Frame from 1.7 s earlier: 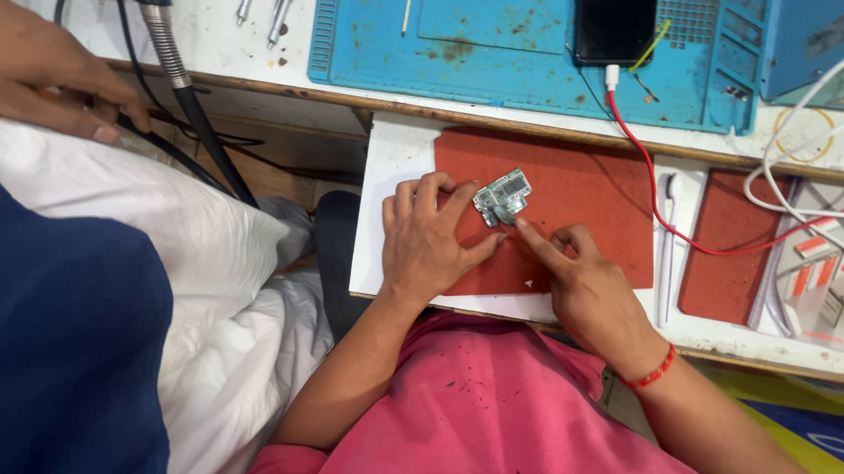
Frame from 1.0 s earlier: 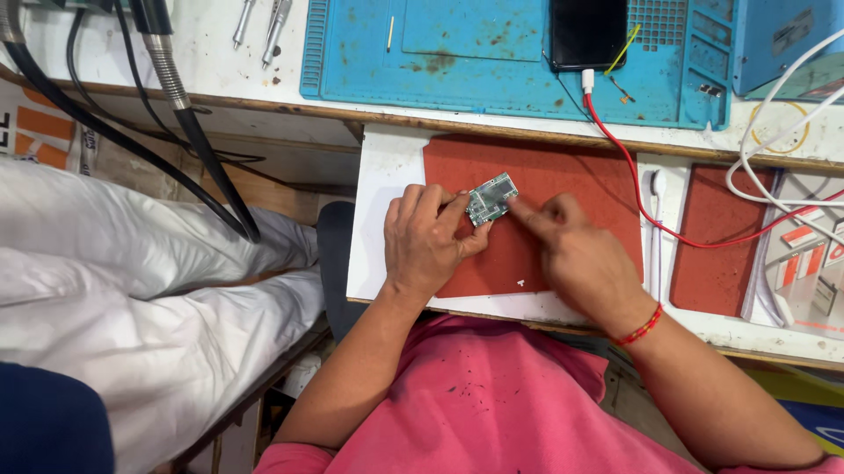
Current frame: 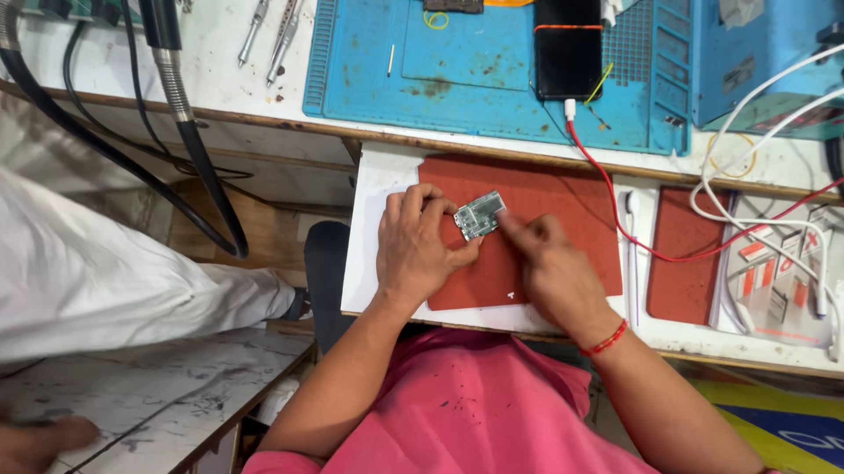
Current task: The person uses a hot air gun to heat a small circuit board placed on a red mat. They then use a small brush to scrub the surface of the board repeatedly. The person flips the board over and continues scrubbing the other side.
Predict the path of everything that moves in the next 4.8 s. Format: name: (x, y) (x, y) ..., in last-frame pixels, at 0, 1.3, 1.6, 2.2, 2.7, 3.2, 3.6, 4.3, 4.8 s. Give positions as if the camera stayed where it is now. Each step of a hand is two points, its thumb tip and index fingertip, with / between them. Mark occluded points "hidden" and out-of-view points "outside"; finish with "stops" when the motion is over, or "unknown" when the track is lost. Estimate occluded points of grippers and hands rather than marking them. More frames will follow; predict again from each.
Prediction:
small cleaning brush: (496, 212) (493, 235) (494, 231) (512, 212) (509, 204) (500, 199) (495, 235) (492, 222) (497, 214)
small green circuit board: (480, 215) (496, 243) (497, 230) (492, 230) (492, 226) (489, 224) (495, 222) (503, 211) (500, 211)
left hand: (473, 246)/(454, 217) (488, 276)/(463, 244) (493, 271)/(463, 235) (489, 263)/(466, 226) (486, 256)/(463, 223) (480, 251)/(461, 221) (484, 251)/(464, 207) (487, 243)/(477, 212) (489, 242)/(475, 210)
right hand: (536, 268)/(501, 222) (543, 265)/(503, 229) (541, 263)/(504, 231) (543, 252)/(514, 216) (552, 246)/(521, 203) (542, 246)/(511, 204) (540, 278)/(504, 238) (536, 266)/(499, 230) (540, 258)/(507, 217)

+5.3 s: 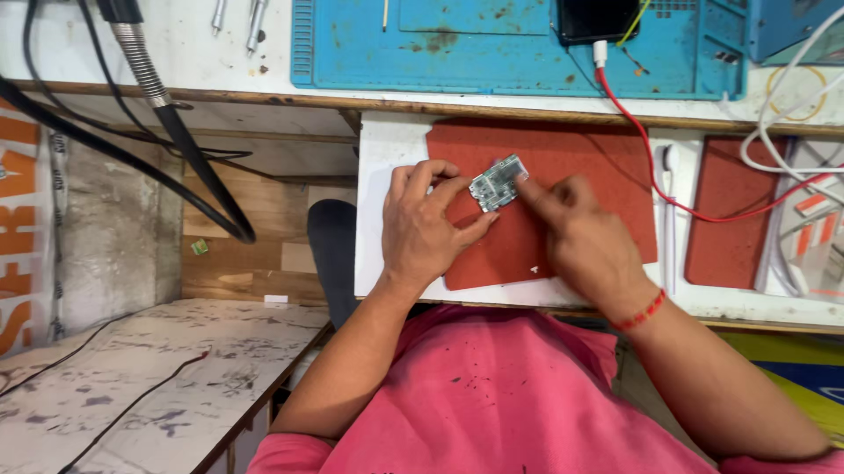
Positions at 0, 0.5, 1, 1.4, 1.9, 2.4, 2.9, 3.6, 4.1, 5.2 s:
small cleaning brush: (512, 175) (501, 204) (489, 199) (516, 172) (507, 171) (498, 186) (521, 196) (499, 189) (514, 185) (494, 201)
right hand: (559, 224)/(523, 179) (549, 254)/(509, 205) (545, 255)/(501, 205) (556, 220)/(524, 173) (545, 217)/(518, 177) (543, 229)/(506, 190) (573, 236)/(534, 194) (553, 236)/(510, 194) (557, 223)/(521, 188) (549, 245)/(506, 210)

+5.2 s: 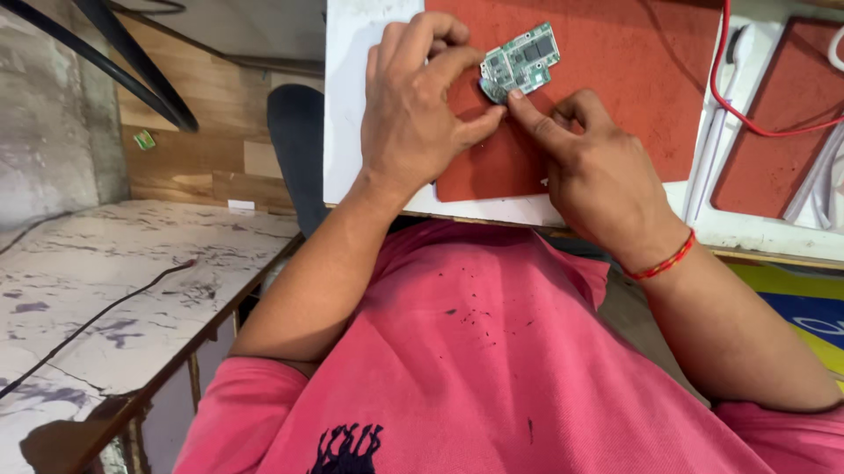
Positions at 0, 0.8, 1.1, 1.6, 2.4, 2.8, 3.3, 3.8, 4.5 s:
small cleaning brush: (498, 93) (507, 96) (530, 47) (543, 55) (508, 79) (486, 99) (492, 82) (500, 78) (485, 79)
small green circuit board: (520, 63) (502, 72) stops
left hand: (493, 114)/(478, 60) (490, 121)/(460, 73) (488, 121)/(457, 78) (490, 122)/(463, 79) (492, 125)/(465, 75) (486, 123)/(468, 74) (487, 119)/(465, 76) (487, 120)/(463, 76) (484, 119)/(458, 58)
right hand: (558, 152)/(512, 104) (567, 161)/(521, 99) (571, 107)/(543, 50) (589, 121)/(554, 60) (555, 119)/(519, 74) (550, 157)/(497, 103) (552, 138)/(509, 85) (561, 136)/(514, 75) (542, 140)/(495, 77)

